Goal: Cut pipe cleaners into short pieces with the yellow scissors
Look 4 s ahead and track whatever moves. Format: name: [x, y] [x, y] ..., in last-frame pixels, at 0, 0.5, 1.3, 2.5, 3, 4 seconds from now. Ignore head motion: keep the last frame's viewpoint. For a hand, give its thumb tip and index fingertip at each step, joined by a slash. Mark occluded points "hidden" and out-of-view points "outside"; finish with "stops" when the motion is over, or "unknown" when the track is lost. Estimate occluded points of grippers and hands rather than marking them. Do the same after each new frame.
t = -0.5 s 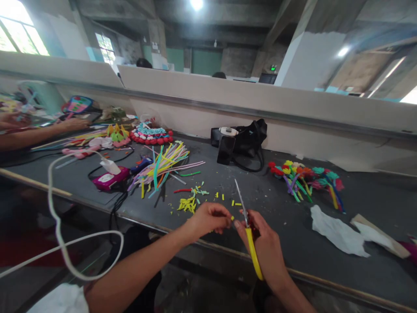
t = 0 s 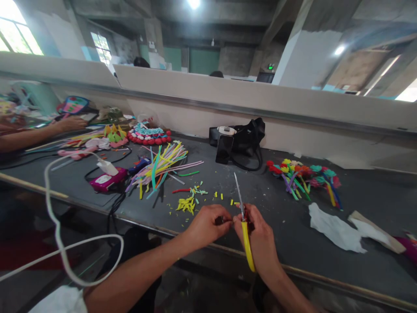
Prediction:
yellow-handled scissors: [244, 215] [245, 213] [241, 225] [238, 226] [245, 215] [250, 221]
short yellow pipe cleaner piece: [232, 220] [234, 221] [223, 193] [221, 193] [232, 212] [229, 208]
left hand: [231, 224]/[232, 225] [231, 224]/[232, 226] [225, 198]/[223, 202] [224, 197]/[221, 203] [232, 214]/[228, 219] [229, 212]/[227, 212]
right hand: [238, 218]/[238, 210] [239, 216]/[240, 206] [240, 228]/[239, 221] [238, 231]/[235, 227] [237, 218]/[237, 213] [240, 220]/[243, 211]

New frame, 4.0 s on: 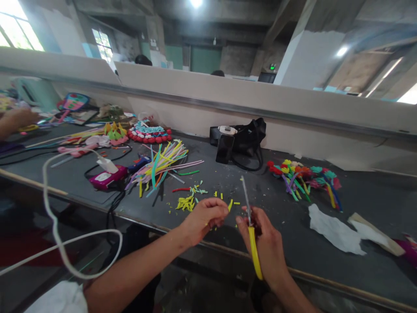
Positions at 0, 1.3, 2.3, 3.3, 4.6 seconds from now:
yellow-handled scissors: [250, 221] [238, 229] [251, 216] [236, 228] [245, 220]
short yellow pipe cleaner piece: [229, 208] [222, 193] [233, 221] [219, 193] [221, 200]
left hand: [229, 212]/[227, 212] [223, 199]/[222, 200] [232, 225]/[233, 227] [221, 198]/[219, 201] [218, 204]/[219, 207]
right hand: [240, 220]/[243, 211] [236, 231]/[234, 227] [239, 217]/[241, 208] [233, 229]/[235, 223] [232, 222]/[236, 215]

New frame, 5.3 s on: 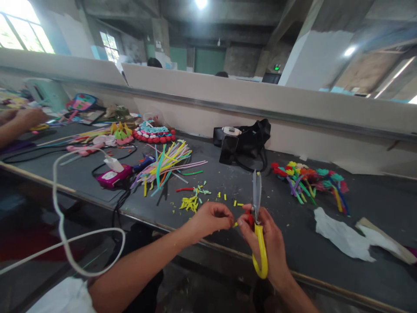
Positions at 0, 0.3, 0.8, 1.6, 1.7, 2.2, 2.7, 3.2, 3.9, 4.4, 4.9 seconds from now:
yellow-handled scissors: [257, 220] [258, 223] [247, 226] [238, 228] [237, 228] [237, 227] [256, 221] [255, 220] [250, 207] [252, 206] [249, 209]
short yellow pipe cleaner piece: [235, 225] [236, 227] [222, 192] [222, 191] [223, 191] [224, 193] hidden hidden hidden hidden hidden
left hand: [235, 224]/[234, 226] [235, 228]/[235, 230] [222, 200]/[220, 201] [224, 196]/[222, 199] [224, 196]/[222, 199] [224, 198]/[224, 200] [198, 196]/[199, 197] [230, 198]/[225, 197] [232, 207]/[231, 211] [235, 211]/[234, 214] [234, 211]/[231, 211]
right hand: [243, 220]/[244, 210] [242, 223]/[244, 212] [240, 225]/[243, 218] [236, 231]/[236, 225] [236, 231]/[235, 225] [234, 227]/[233, 227] [248, 223]/[249, 224] [248, 223]/[249, 223] [240, 208]/[244, 198] stops

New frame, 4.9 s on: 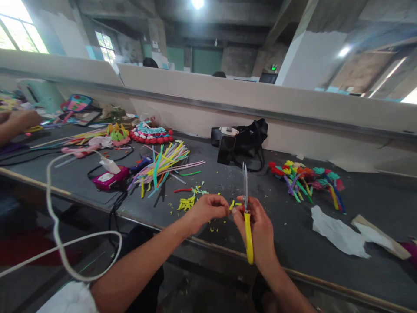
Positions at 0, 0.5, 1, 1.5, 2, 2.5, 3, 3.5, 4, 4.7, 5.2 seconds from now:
yellow-handled scissors: [246, 209] [240, 223] [239, 224] [242, 223] [251, 213] [254, 216] [250, 220] [240, 224] [238, 225] [233, 223] [235, 218]
short yellow pipe cleaner piece: [231, 207] [219, 187] [221, 190] [222, 192] [232, 216] [234, 224] [229, 201] [222, 190] [221, 191] [218, 188] [218, 189]
left hand: [231, 211]/[229, 211] [221, 193]/[219, 192] [223, 196]/[221, 196] [224, 199]/[222, 199] [228, 220]/[229, 222] [232, 225]/[233, 226] [230, 206]/[228, 206] [223, 195]/[222, 197] [223, 195]/[222, 199] [219, 192]/[218, 195] [220, 192]/[218, 197]
right hand: [238, 210]/[239, 201] [235, 226]/[236, 220] [237, 228]/[236, 223] [237, 225]/[237, 224] [239, 214]/[242, 204] [240, 217]/[242, 207] [241, 220]/[244, 212] [238, 226]/[238, 221] [239, 229]/[236, 225] [236, 227]/[233, 222] [232, 220]/[231, 221]

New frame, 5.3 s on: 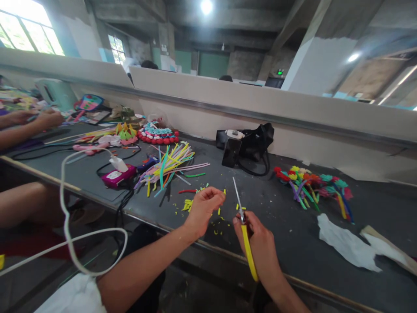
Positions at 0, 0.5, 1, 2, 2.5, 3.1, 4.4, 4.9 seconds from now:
yellow-handled scissors: [242, 219] [258, 217] [259, 220] [242, 227] [244, 227] [249, 226] [250, 213] [252, 210]
short yellow pipe cleaner piece: [224, 192] [239, 219] [239, 218] [227, 192] [226, 192] [218, 192] hidden hidden
left hand: [227, 196]/[224, 200] [236, 221]/[237, 226] [234, 222]/[235, 221] [229, 197]/[227, 200] [228, 196]/[227, 200] [216, 195]/[215, 197] [226, 211]/[226, 212] [219, 209]/[221, 211]
right hand: [236, 220]/[237, 221] [246, 217]/[247, 208] [246, 218]/[247, 209] [244, 231]/[240, 225] [243, 230]/[241, 225] [247, 228]/[247, 224] [238, 215]/[241, 206] [240, 212]/[241, 204]

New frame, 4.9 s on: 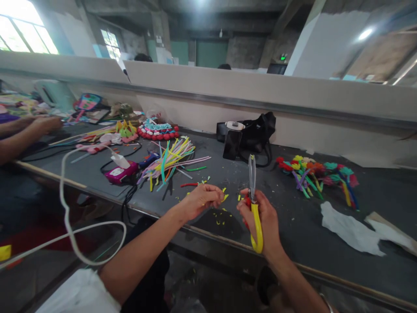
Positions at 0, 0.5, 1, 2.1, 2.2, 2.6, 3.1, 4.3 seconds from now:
yellow-handled scissors: [253, 200] [251, 200] [237, 215] [236, 219] [235, 219] [236, 219] [243, 217] [250, 201]
short yellow pipe cleaner piece: [225, 197] [232, 205] [222, 185] [221, 182] [221, 182] [222, 183] [218, 185] hidden
left hand: [220, 201]/[221, 202] [229, 208]/[230, 210] [223, 189]/[221, 192] [224, 187]/[222, 189] [224, 186]/[222, 189] [225, 187]/[223, 189] [216, 188]/[216, 189] [226, 198]/[227, 199]
right hand: [241, 203]/[241, 195] [237, 202]/[239, 193] [236, 217]/[234, 208] [237, 222]/[233, 214] [236, 221]/[233, 214] [236, 222]/[232, 217] [240, 220]/[238, 221] [242, 203]/[244, 198]

